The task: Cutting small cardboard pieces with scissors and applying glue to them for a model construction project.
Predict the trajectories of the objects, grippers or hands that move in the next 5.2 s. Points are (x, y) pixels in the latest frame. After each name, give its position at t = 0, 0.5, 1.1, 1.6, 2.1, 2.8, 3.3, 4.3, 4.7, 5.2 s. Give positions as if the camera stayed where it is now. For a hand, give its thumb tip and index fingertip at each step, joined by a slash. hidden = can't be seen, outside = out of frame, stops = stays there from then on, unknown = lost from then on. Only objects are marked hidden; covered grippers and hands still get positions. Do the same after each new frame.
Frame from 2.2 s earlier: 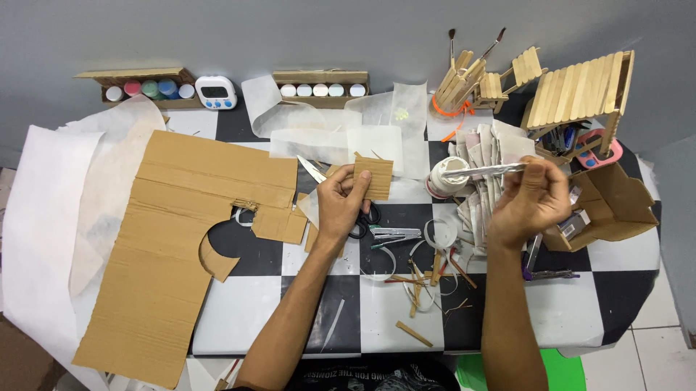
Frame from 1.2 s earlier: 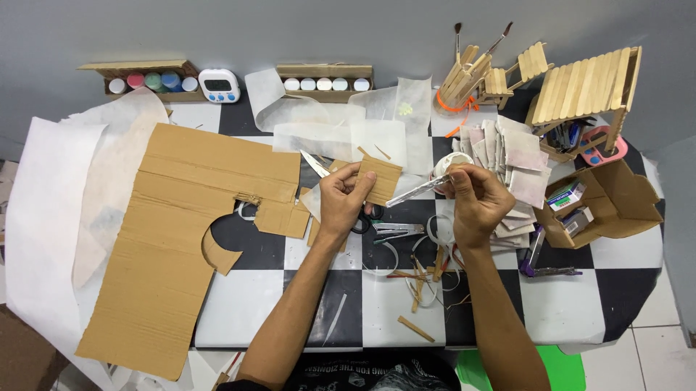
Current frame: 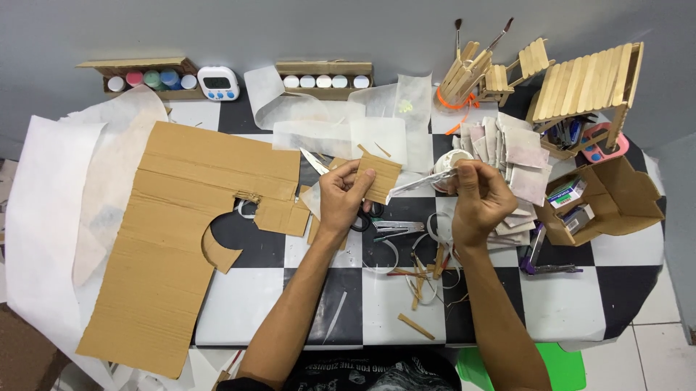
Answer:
small cardboard square: (378, 178) (378, 179) (378, 179) (379, 179) (379, 181) (366, 172) (336, 161) (333, 161) (335, 164) (341, 169)
glue-coated applicator stick: (425, 180) (428, 181) (422, 186) (431, 176) (436, 175) (441, 175) (395, 166) (385, 174) (402, 178) (395, 180)
left hand: (372, 172)/(373, 160) (371, 173)/(373, 161) (371, 172)/(374, 162) (372, 173)/(374, 162) (374, 175)/(375, 164) (359, 164)/(361, 156) (329, 155)/(333, 147) (327, 155)/(330, 148) (331, 157)/(334, 149) (339, 161)/(342, 154)
right hand: (465, 163)/(461, 165) (470, 164)/(464, 166) (457, 166)/(456, 168) (472, 161)/(468, 163) (479, 162)/(474, 163) (493, 164)/(482, 163) (430, 175)/(428, 173) (421, 173)/(415, 172) (443, 174)/(433, 170) (426, 178)/(425, 176)

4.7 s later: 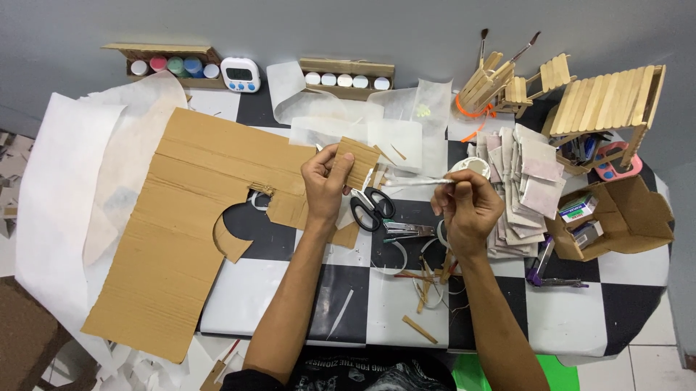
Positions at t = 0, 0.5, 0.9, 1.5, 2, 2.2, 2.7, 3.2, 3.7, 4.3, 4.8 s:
small cardboard square: (355, 163) (360, 168) (359, 168) (363, 169) (370, 174) (373, 173) (375, 177) stops
glue-coated applicator stick: (420, 181) (412, 183) (418, 177) (480, 166) (536, 158) (536, 159) (538, 159) (532, 178) (521, 171) (491, 172) (486, 175)
left hand: (351, 156)/(354, 148) (359, 161)/(363, 153) (359, 160)/(363, 153) (362, 160)/(366, 153) (368, 164)/(372, 162) (371, 165)/(375, 162) (374, 167)/(377, 165) (377, 168)/(379, 166) (379, 170)/(383, 162) stops
right hand: (462, 181)/(451, 176) (444, 184)/(443, 181) (450, 180)/(448, 180) (515, 175)/(518, 172) (577, 173)/(567, 174) (574, 171)/(571, 173) (578, 175)/(572, 166) (573, 176)/(562, 164) (548, 172)/(542, 163) (494, 160)/(495, 159) (500, 162)/(495, 167)

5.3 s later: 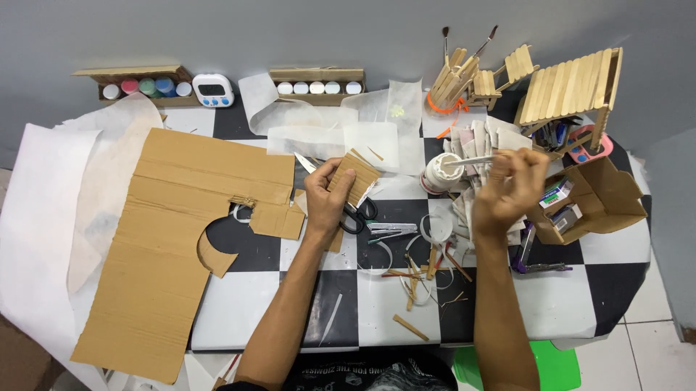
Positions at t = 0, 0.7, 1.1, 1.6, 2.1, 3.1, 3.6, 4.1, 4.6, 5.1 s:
glue-coated applicator stick: (474, 161) (412, 182) (414, 178) (422, 171) (423, 171) (420, 172) (416, 176) (424, 169) (416, 175) (424, 170)
right hand: (502, 151)/(493, 149) (452, 175)/(448, 175) (452, 172)/(446, 170) (462, 170)/(457, 165) (462, 171)/(456, 166) (457, 171)/(450, 166) (457, 173)/(449, 168) (466, 168)/(459, 163) (453, 167)/(446, 164) (464, 163)/(457, 160)

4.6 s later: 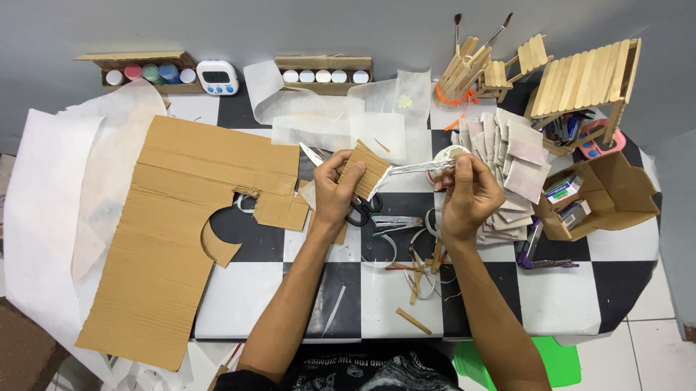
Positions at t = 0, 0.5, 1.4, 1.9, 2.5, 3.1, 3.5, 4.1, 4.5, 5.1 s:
small cardboard square: (364, 171) (366, 170) (358, 157) (350, 163) (344, 159) stops
glue-coated applicator stick: (423, 167) (431, 162) (425, 155) (418, 163) (405, 167) (396, 167) (400, 165) (401, 163) (385, 175) (388, 170)
left hand: (362, 164)/(364, 157) (364, 163)/(366, 156) (364, 158)/(354, 145) (355, 159)/(355, 150) (348, 152)/(348, 148) stops
right hand: (462, 159)/(455, 157) (473, 156)/(465, 153) (465, 163)/(459, 156) (458, 164)/(452, 159) (436, 169)/(436, 163) (425, 168)/(427, 164) (431, 167)/(431, 163) (432, 166)/(431, 163) (414, 175)/(413, 173) (419, 171)/(417, 169)

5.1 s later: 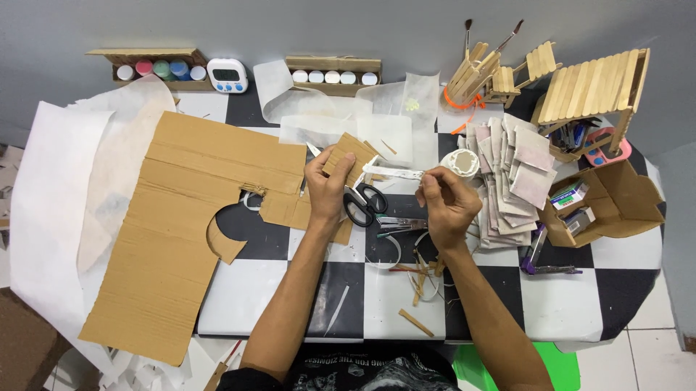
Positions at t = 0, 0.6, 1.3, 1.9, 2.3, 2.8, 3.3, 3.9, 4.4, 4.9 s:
small cardboard square: (350, 161) (347, 156) (347, 157) (352, 160) (354, 161) (357, 162) (365, 153) (357, 151) stops
glue-coated applicator stick: (396, 173) (401, 173) (393, 178) (403, 168) (413, 164) (425, 159) (427, 153) (408, 166) (506, 145) (498, 155)
left hand: (356, 154)/(356, 151) (354, 150)/(353, 142) (353, 150)/(352, 140) (359, 153)/(360, 146) (362, 155)/(362, 148) (359, 155)/(358, 147) (367, 153)/(352, 143) (358, 152)/(347, 140) (354, 151)/(341, 150) (356, 152)/(345, 153)
right hand: (427, 174)/(425, 172) (437, 170)/(428, 171) (425, 173)/(417, 173) (436, 170)/(427, 170) (446, 168)/(437, 167) (460, 166)/(449, 165) (457, 164)/(452, 159) (439, 166)/(433, 165) (553, 150)/(532, 162) (518, 146)/(521, 162)

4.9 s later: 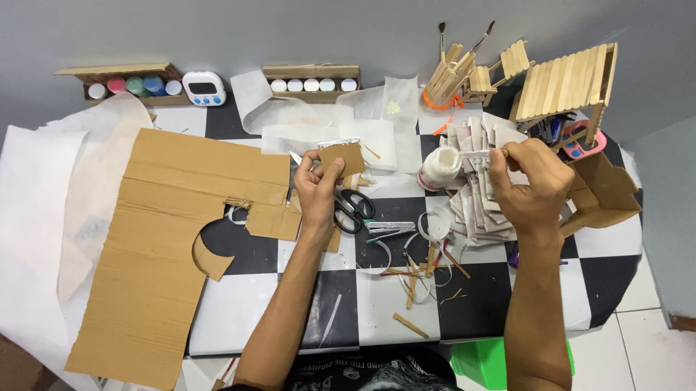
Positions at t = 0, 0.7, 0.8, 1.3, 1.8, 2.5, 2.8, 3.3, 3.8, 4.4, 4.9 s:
small cardboard square: (341, 159) (340, 160) (340, 160) (341, 160) (342, 160) (350, 165) stops
glue-coated applicator stick: (478, 155) (447, 161) (450, 157) (452, 158) (492, 143) (413, 163) (415, 162) (410, 171) (408, 176) (412, 168) (407, 174)
left hand: (340, 160)/(328, 161) (341, 162)/(331, 155) (341, 163)/(331, 156) (340, 162)/(330, 155) (340, 159)/(332, 157) (352, 163)/(347, 152) stops
right hand: (497, 145)/(501, 161) (449, 154)/(457, 162) (457, 143)/(465, 153) (456, 146)/(464, 157) (536, 127)/(533, 149) (461, 158)/(446, 170) (464, 160)/(451, 169) (453, 161)/(440, 174) (449, 166)/(436, 182) (455, 162)/(439, 174) (450, 168)/(436, 180)

